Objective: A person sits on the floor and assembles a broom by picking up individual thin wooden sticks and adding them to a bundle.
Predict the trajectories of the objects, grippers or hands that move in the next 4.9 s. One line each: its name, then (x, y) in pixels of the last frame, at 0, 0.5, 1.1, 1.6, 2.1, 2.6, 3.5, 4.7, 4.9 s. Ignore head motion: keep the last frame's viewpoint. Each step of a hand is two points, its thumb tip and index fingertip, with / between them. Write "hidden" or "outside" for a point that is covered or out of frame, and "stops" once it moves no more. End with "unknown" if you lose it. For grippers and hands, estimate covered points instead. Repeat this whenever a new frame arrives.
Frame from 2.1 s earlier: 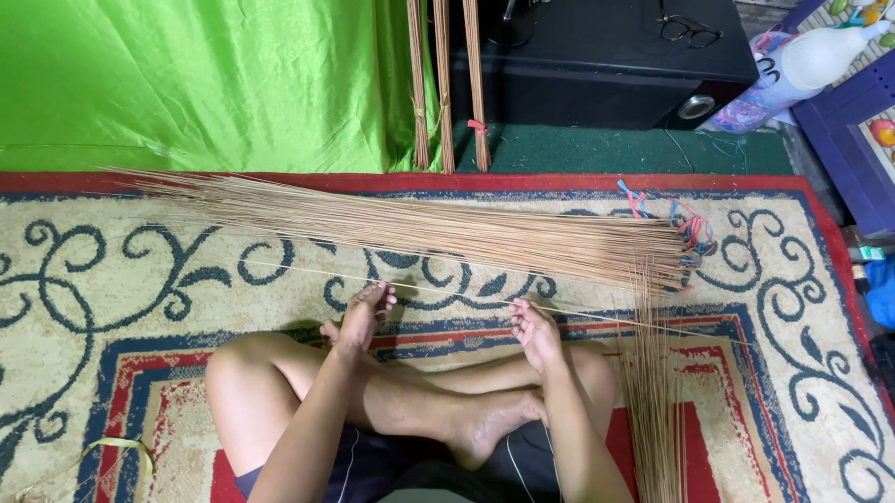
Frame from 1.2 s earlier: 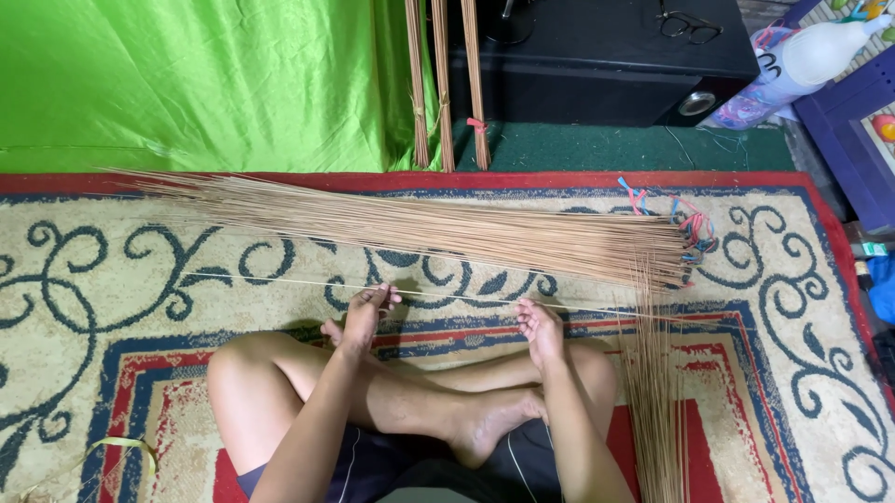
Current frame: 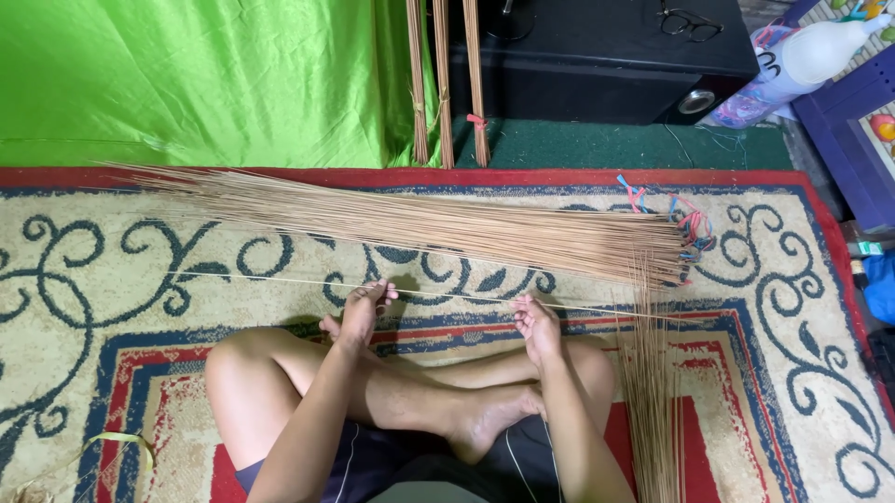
thin wooden stick: (427, 293) (419, 292) (402, 290) (397, 294) (388, 294) (367, 293) (353, 290) (340, 288) (333, 286)

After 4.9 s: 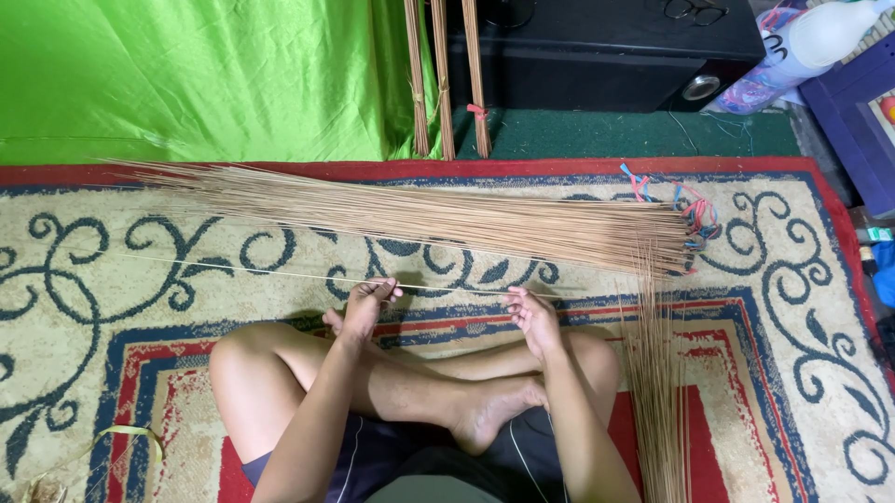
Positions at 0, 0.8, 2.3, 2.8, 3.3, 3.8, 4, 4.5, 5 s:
thin wooden stick: (336, 278) (322, 276) (290, 281) (293, 284) (319, 278) (346, 285) (359, 267) (368, 285) (381, 284)
right hand: (522, 287)/(509, 287) (529, 285)/(516, 287) (522, 290)/(514, 289) (523, 288)/(515, 288) (527, 286)/(514, 290) (516, 289)/(506, 290) (537, 289)/(528, 288) stops

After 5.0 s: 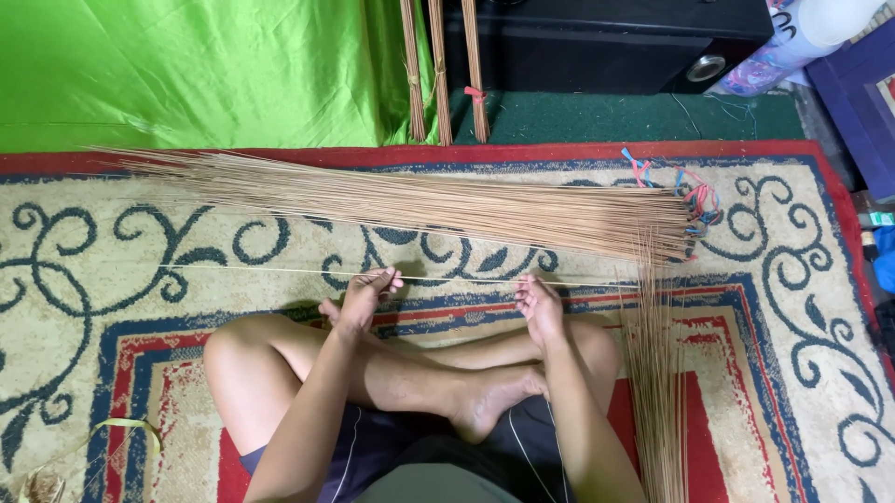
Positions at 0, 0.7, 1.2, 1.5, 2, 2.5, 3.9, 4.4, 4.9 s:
thin wooden stick: (378, 275) (399, 273) (403, 278) (405, 275) (417, 282) (432, 276) (471, 281) (492, 283) (504, 281)
left hand: (392, 269)/(399, 275) (378, 262)/(389, 268) (384, 267)/(398, 275) (383, 262)/(398, 271) (395, 271)/(403, 280) (380, 260)/(394, 270) (375, 259)/(391, 267) (385, 265)/(395, 273) (388, 265)/(394, 269)

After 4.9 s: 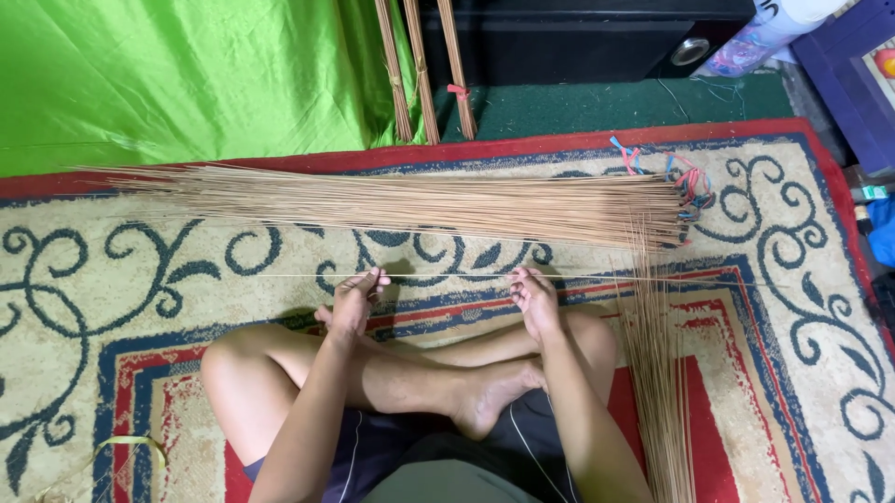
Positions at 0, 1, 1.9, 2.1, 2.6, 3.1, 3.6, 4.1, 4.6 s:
thin wooden stick: (496, 277) (515, 278) (507, 278) (494, 278) (488, 277) (487, 281) (501, 282) (486, 281) (460, 280)
right hand: (521, 269)/(516, 268) (517, 273)/(511, 273) (518, 273)/(503, 273) (521, 273)/(510, 271) (521, 272)/(511, 270) (508, 275)/(500, 276) stops

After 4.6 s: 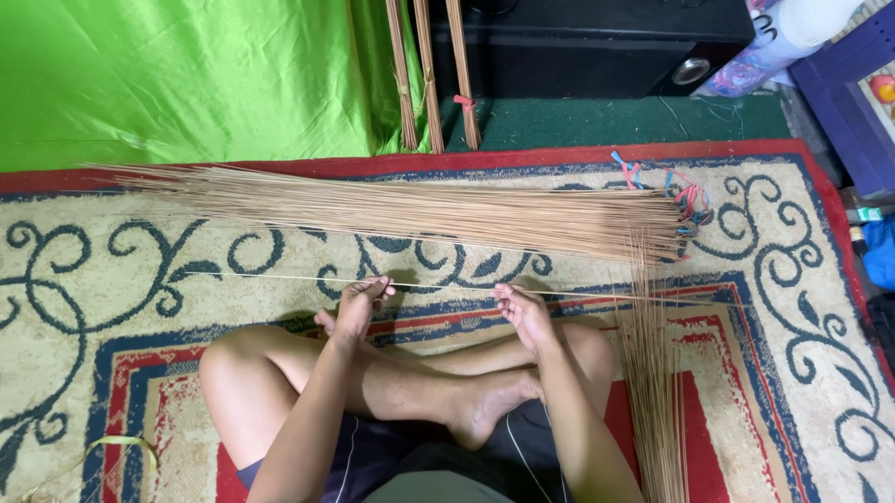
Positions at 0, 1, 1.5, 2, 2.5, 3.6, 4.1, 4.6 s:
thin wooden stick: (461, 288) (430, 281) (415, 284) (407, 285) (383, 285) (367, 284) (364, 286) (359, 280)
right hand: (506, 287)/(496, 285) (516, 283)/(503, 278) (511, 285)/(508, 286) (515, 284)/(506, 283) (515, 284)/(502, 286) (519, 284)/(507, 285) (523, 286)/(514, 286) (525, 285)/(515, 277)

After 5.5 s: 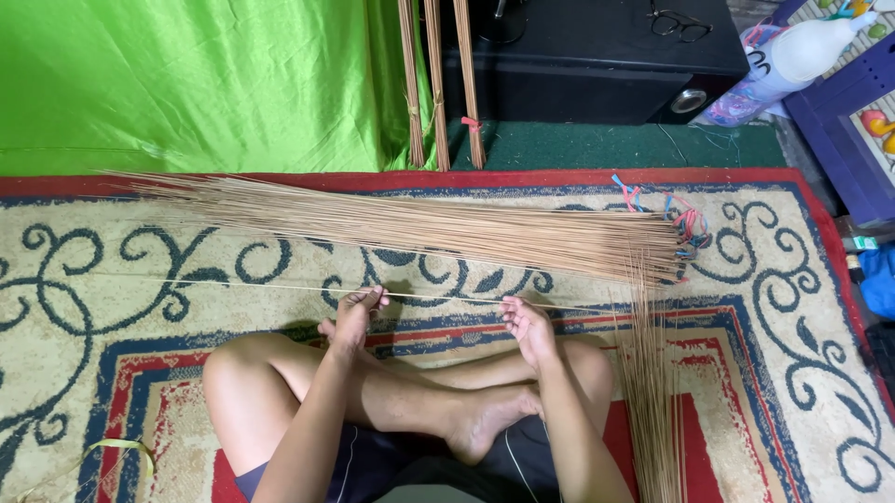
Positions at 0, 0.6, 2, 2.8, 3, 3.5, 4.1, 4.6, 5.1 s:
thin wooden stick: (350, 291) (333, 296) (307, 296) (286, 288) (284, 251) (310, 285) (304, 287) (305, 290) (312, 286)
left hand: (382, 285)/(388, 292) (390, 293)/(396, 302) (387, 290)/(392, 301) (400, 300)/(401, 296) (397, 298)/(399, 295) (386, 292)/(393, 293) (385, 287)/(391, 290) (388, 291)/(395, 296) (378, 282)/(384, 285)
right hand: (518, 298)/(505, 296) (520, 299)/(508, 299) (532, 296)/(519, 297) (539, 296)/(529, 297) (542, 297)/(532, 297) (528, 298)/(516, 299) (533, 294)/(519, 293) (531, 296)/(517, 300) (554, 295)/(540, 296)

